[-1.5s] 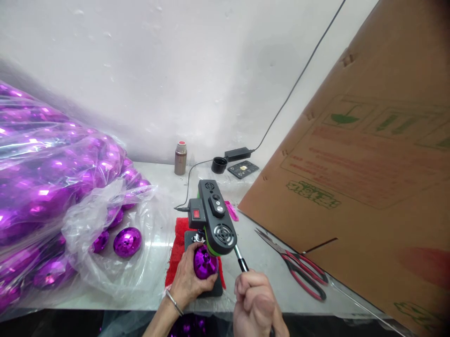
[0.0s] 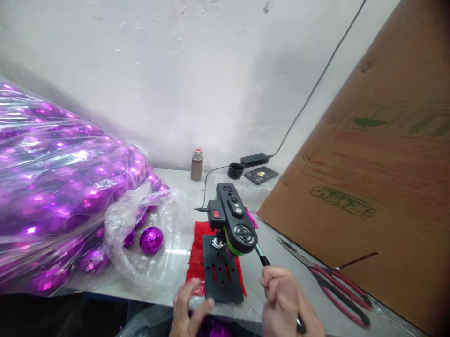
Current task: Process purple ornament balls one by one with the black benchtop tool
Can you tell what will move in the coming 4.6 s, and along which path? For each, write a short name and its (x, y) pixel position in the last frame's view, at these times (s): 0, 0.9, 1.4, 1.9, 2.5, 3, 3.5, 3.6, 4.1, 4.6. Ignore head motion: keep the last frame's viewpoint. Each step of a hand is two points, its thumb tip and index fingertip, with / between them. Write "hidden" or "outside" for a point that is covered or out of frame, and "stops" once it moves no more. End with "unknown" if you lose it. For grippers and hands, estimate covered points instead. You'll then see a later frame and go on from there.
purple faceted ornament ball: (151, 241) (166, 235) (165, 227) (207, 257) (221, 271) (225, 266) stops
black benchtop drill press lever: (271, 272) (271, 272) (276, 268) (278, 269) (280, 269) (279, 273) (274, 275) (273, 274) (272, 276) (272, 278)
left hand: (203, 313)/(208, 297) (165, 227)/(159, 229) (171, 230)/(158, 218) (203, 257)/(194, 244) (223, 284)/(210, 254) (232, 281)/(215, 251) stops
right hand: (281, 277)/(271, 309) (280, 279)/(270, 308) (283, 264)/(274, 297) (281, 261)/(273, 292) (281, 264)/(269, 290) (281, 273)/(268, 294) (288, 283)/(270, 311) (289, 283)/(270, 311) (286, 290)/(265, 310) (290, 294)/(268, 312)

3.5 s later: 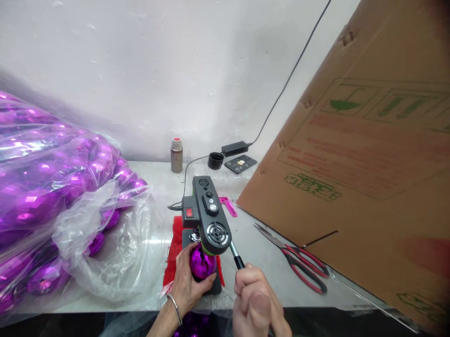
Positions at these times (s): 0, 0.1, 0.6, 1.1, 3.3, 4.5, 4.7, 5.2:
purple faceted ornament ball: hidden hidden hidden hidden (124, 216) (188, 258) (191, 258) (193, 258)
left hand: (211, 272)/(196, 246) (211, 272)/(197, 246) (211, 272)/(197, 245) (210, 271)/(196, 244) (134, 223)/(131, 207) (192, 260)/(180, 243) (198, 263)/(181, 239) (199, 266)/(184, 241)
right hand: (259, 284)/(241, 313) (259, 284)/(240, 313) (257, 290)/(236, 311) (260, 296)/(239, 312) (243, 277)/(238, 308) (252, 268)/(239, 298) (251, 272)/(236, 298) (257, 268)/(244, 302)

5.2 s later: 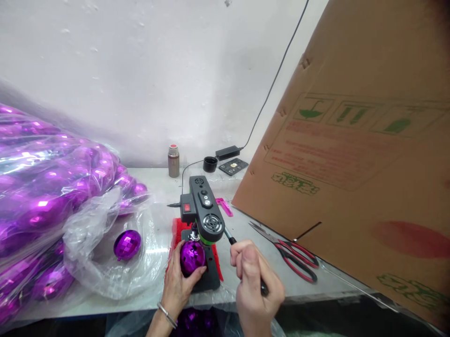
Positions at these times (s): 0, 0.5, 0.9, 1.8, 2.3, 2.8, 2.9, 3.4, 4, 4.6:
purple faceted ornament ball: (193, 257) (184, 255) (193, 256) (200, 259) (203, 259) stops
black benchtop drill press lever: (241, 255) (242, 256) (241, 254) (241, 253) (242, 253) (238, 260) (238, 261) stops
left hand: (199, 264)/(183, 242) (183, 251)/(177, 242) (200, 261)/(185, 240) (207, 266)/(192, 241) stops
right hand: (246, 250)/(237, 279) (245, 253)/(235, 281) (245, 250)/(235, 278) (245, 245)/(235, 274) (246, 243)/(236, 275) (245, 266)/(235, 292) (245, 267)/(234, 293) (246, 271)/(234, 294) (249, 272)/(235, 295) (249, 272)/(232, 291)

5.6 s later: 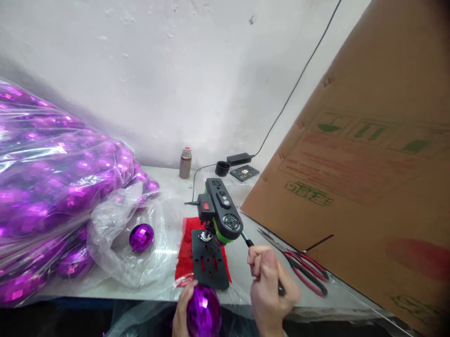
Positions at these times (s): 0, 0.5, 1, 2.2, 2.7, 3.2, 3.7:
purple faceted ornament ball: (141, 238) (141, 238) hidden (211, 258) stops
right hand: (265, 250)/(257, 279) (259, 255)/(254, 283) (266, 249)/(258, 280) (264, 248)/(256, 275) (259, 266)/(251, 288) (265, 269)/(251, 290) (266, 271)/(250, 289)

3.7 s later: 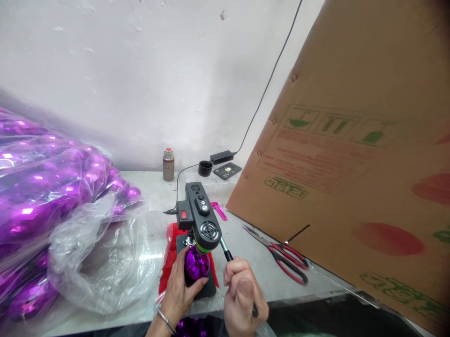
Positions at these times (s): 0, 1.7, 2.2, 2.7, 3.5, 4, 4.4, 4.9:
purple faceted ornament ball: hidden hidden hidden (150, 244) (191, 264) (196, 271) (198, 264) (198, 265)
black benchtop drill press lever: (235, 268) hidden hidden (234, 259) (238, 258) (238, 258) (238, 260) (235, 265)

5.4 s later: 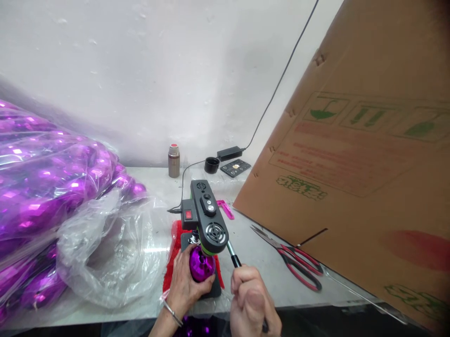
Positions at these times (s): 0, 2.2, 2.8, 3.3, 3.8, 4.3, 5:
purple faceted ornament ball: hidden hidden (131, 211) (138, 238) (146, 236) (169, 257) (194, 263)
black benchtop drill press lever: (242, 273) (238, 264) (238, 266) (237, 267) (240, 270) (244, 270) (247, 267)
large clear plastic bag of purple ornaments: (58, 208) hidden outside outside stops
right hand: (252, 286)/(236, 307) (246, 268)/(237, 299) unknown

